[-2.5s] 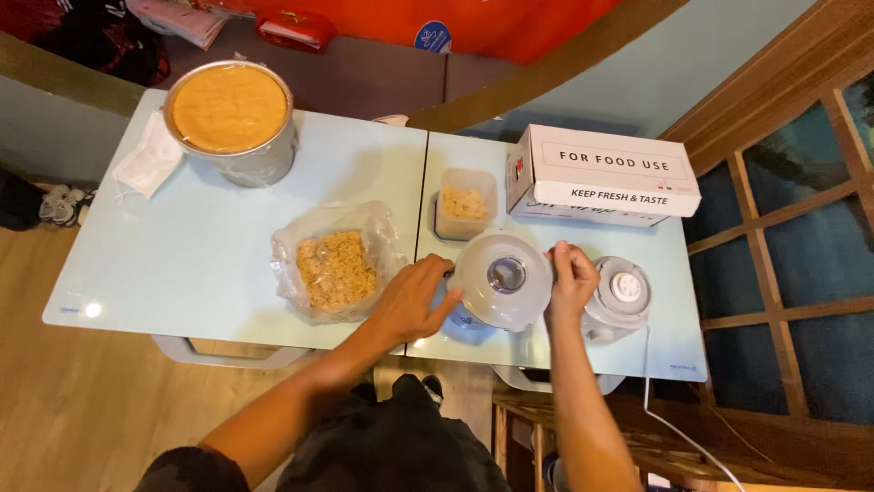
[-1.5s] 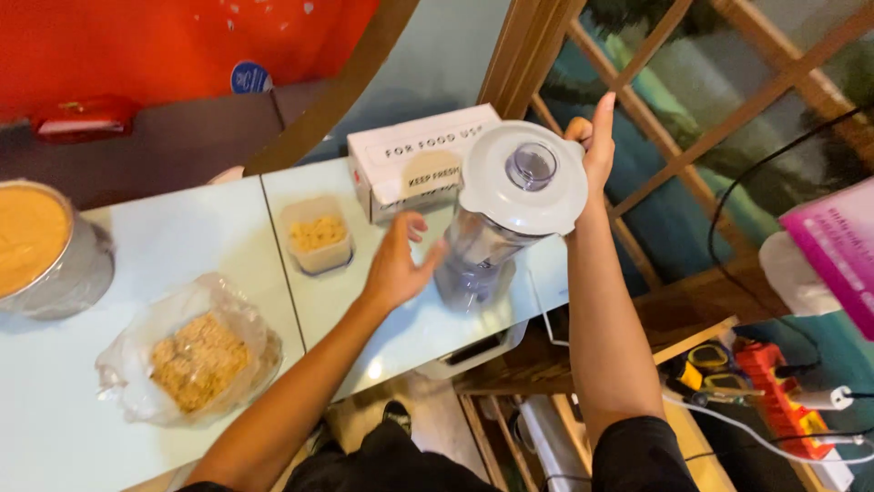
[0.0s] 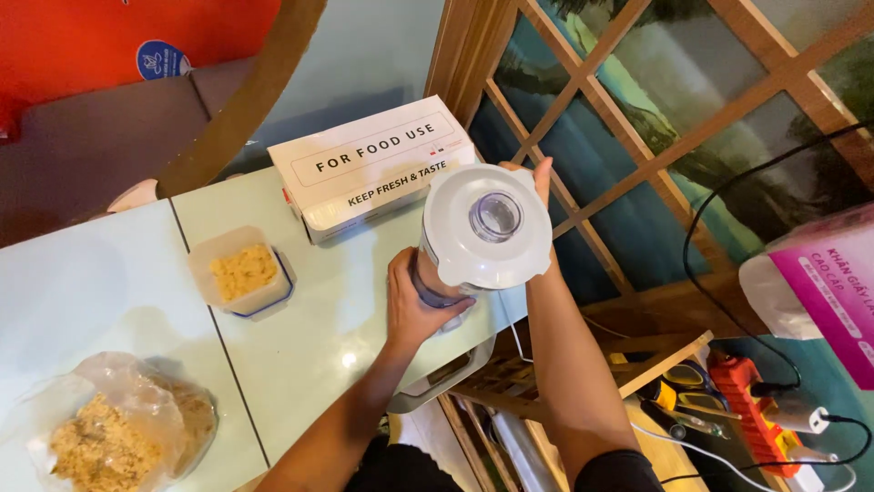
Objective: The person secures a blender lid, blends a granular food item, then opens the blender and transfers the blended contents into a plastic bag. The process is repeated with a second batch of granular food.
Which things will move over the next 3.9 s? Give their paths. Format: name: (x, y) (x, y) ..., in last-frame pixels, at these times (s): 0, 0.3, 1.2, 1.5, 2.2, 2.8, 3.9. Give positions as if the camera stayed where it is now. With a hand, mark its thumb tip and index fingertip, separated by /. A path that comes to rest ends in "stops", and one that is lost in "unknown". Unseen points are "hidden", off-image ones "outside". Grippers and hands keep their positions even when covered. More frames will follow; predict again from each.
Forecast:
clear blender jar with white lid: (475, 241) (475, 243) (473, 237) (476, 236) (360, 234) (275, 285) (315, 229)
white blender motor base: (440, 303) (440, 303) (440, 303) (440, 303) (442, 345) (415, 369) (398, 369)
left hand: (469, 302)/(412, 248) (451, 306)/(417, 240) (456, 305)/(418, 232) (460, 301)/(436, 239) (422, 340)/(405, 273) (384, 343)/(372, 281) (376, 368)/(360, 294)
right hand: (551, 160)/(508, 178) (577, 204)/(528, 194) (536, 265)/(534, 252) (451, 316)/(462, 317) (489, 317)/(466, 319) (464, 350)/(456, 347) (456, 333)/(444, 336)

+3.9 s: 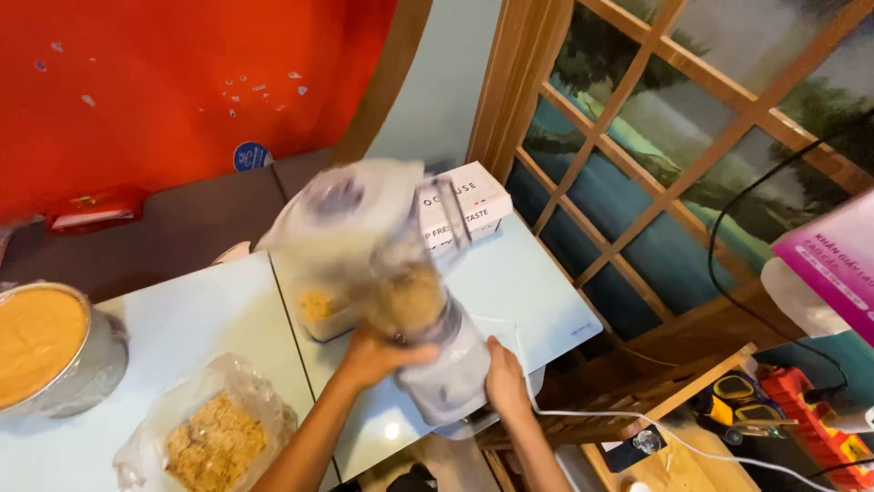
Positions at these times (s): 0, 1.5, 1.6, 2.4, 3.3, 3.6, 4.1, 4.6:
clear blender jar with white lid: (376, 253) (361, 264) (360, 293) (346, 307) (379, 256) (360, 275) (352, 293) (351, 290)
white blender motor base: (448, 372) (463, 365) (469, 364) (470, 366) (450, 373) (468, 364) stops
left hand: (431, 356)/(414, 299) (426, 355)/(418, 296) (426, 357)/(420, 307) (426, 359)/(417, 308) (434, 343)/(416, 295) (426, 354)/(405, 303) (428, 343)/(414, 296) (432, 332)/(418, 287)
right hand: (496, 340)/(487, 349) (515, 350)/(510, 339) (517, 348)/(509, 339) (516, 348)/(502, 350) (506, 358)/(490, 362) (520, 366)/(519, 346) (519, 357)/(503, 350) (521, 357)/(494, 347)

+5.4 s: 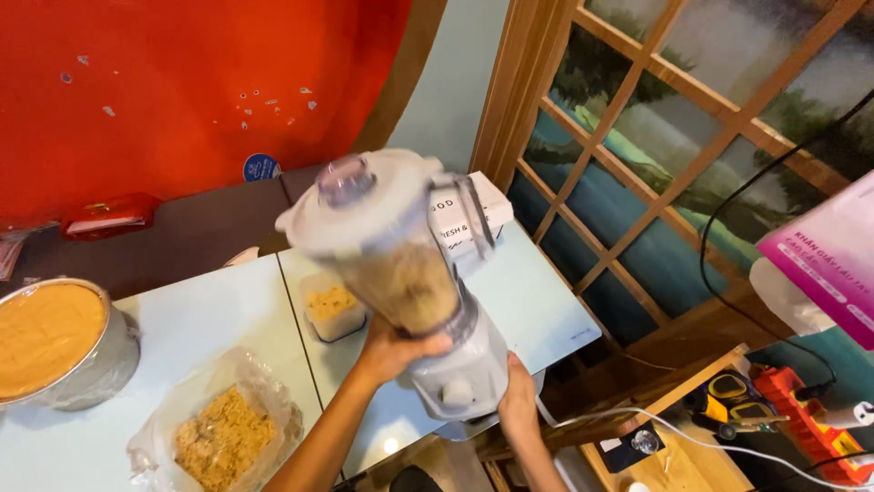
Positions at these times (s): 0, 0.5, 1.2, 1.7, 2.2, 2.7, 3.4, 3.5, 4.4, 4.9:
clear blender jar with white lid: (386, 246) (458, 227) (417, 255) (407, 272) (406, 259) (390, 256) (380, 284) (383, 262) (387, 257) (395, 251)
left hand: (446, 346)/(433, 290) (476, 329)/(441, 271) (457, 360)/(438, 294) (451, 370)/(440, 299) (451, 359)/(437, 291) (440, 345)/(432, 302) (440, 369)/(428, 304) (438, 342)/(430, 307) (442, 343)/(435, 299) (444, 341)/(435, 293)
right hand: (515, 358)/(494, 357) (493, 372)/(472, 372) (510, 371)/(488, 372) (510, 371)/(496, 368) (509, 366)/(494, 363) (515, 364)/(507, 366) (521, 358)/(518, 355) (520, 353)/(507, 362) stops

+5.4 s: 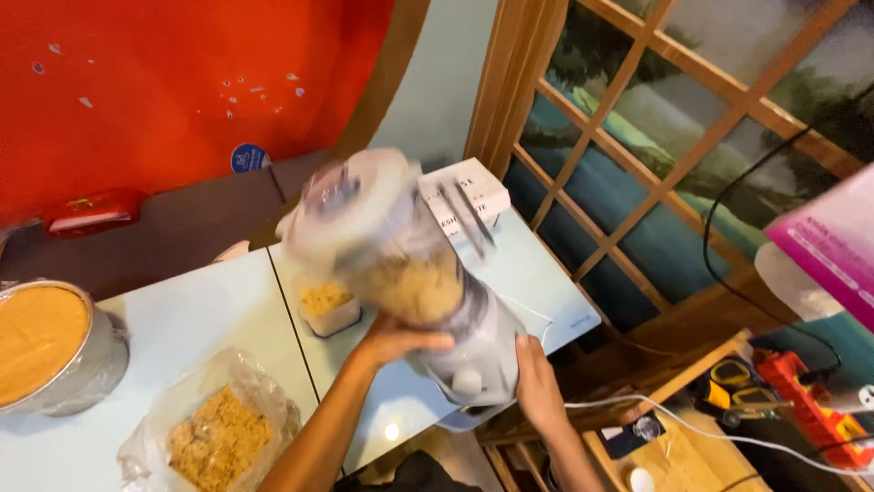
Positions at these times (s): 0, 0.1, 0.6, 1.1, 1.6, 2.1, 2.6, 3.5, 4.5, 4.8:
clear blender jar with white lid: (382, 249) (387, 234) (367, 246) (375, 254) (379, 265) (371, 253) (383, 245) (422, 252) (470, 246) (465, 255)
white blender motor base: (475, 355) (471, 365) (468, 357) (468, 358) (469, 365) (464, 365) (464, 362) (460, 344) (458, 336) (456, 333)
left hand: (446, 344)/(437, 290) (447, 343)/(437, 286) (436, 335)/(427, 293) (440, 343)/(428, 290) (440, 360)/(428, 292) (436, 346)/(418, 293) (444, 335)/(438, 300) (466, 322)/(420, 296) (479, 317)/(434, 273) (475, 321)/(420, 273)
right hand: (524, 338)/(512, 342) (526, 343)/(509, 345) (516, 337)/(506, 349) (514, 341)/(507, 340) (514, 351)/(523, 344) (507, 343)/(499, 344) (510, 336)/(494, 351) (470, 344)/(477, 352) (463, 344)/(478, 341) (459, 344)/(481, 341)

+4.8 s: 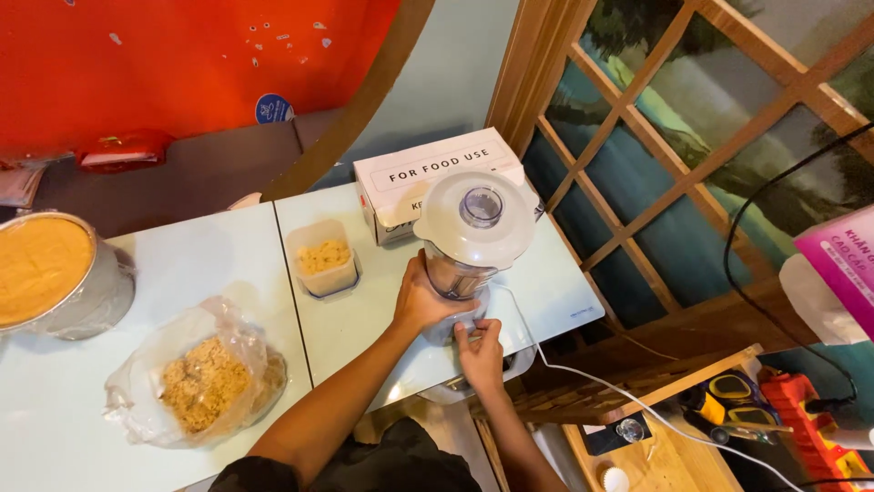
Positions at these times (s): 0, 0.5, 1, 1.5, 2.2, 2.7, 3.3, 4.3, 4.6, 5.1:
clear blender jar with white lid: (471, 235) (503, 197) (493, 199) (424, 232) (404, 228) (357, 194) (348, 205) (388, 212) (431, 219) (456, 235)
white blender motor base: (455, 314) (455, 305) (451, 312) (433, 328) (433, 327) (475, 299) (477, 298) (460, 316) (454, 313) (445, 305)
left hand: (474, 304)/(423, 250) (492, 278)/(448, 228) (488, 278)/(442, 233) (449, 306)/(400, 265) (441, 301)/(388, 256) (444, 285)/(428, 249) (437, 308)/(428, 239) (447, 295)/(431, 259) (461, 300)/(439, 259) (463, 303)/(429, 245)
right hand: (458, 326)/(480, 324) (483, 304)/(486, 316) (479, 307)/(483, 318) (452, 329)/(459, 337) (468, 318)/(453, 345) (537, 292)/(521, 301) (535, 307)/(514, 304) (477, 329)/(481, 338) (463, 321)/(478, 322) (435, 333)/(493, 305)

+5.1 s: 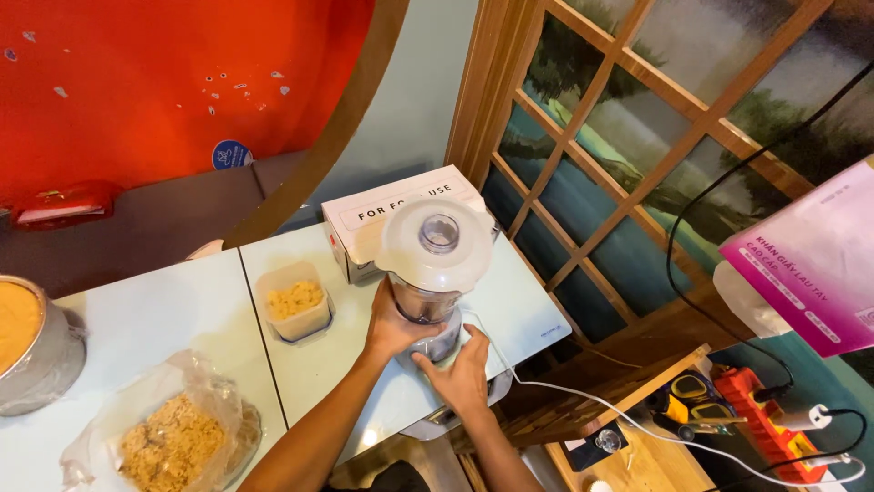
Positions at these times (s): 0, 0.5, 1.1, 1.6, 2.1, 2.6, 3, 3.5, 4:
clear blender jar with white lid: (432, 260) (446, 264) (455, 264) (453, 261) (463, 254) (381, 222) (305, 365) (273, 434) (162, 460)
left hand: (442, 325)/(406, 271) (449, 326)/(410, 269) (454, 322)/(402, 272) (453, 315)/(401, 272) (448, 304)/(397, 281) (443, 266)/(372, 273) (356, 422)/(298, 376) (314, 491)/(240, 447) outside/(147, 484)
right hand: (416, 357)/(470, 325) (406, 351)/(468, 306) (414, 335)/(442, 310) (411, 337)/(453, 312) (415, 338)/(455, 307) (422, 346)/(459, 306) (388, 306)/(375, 297) (316, 345)/(302, 372) (311, 371)/(316, 360)

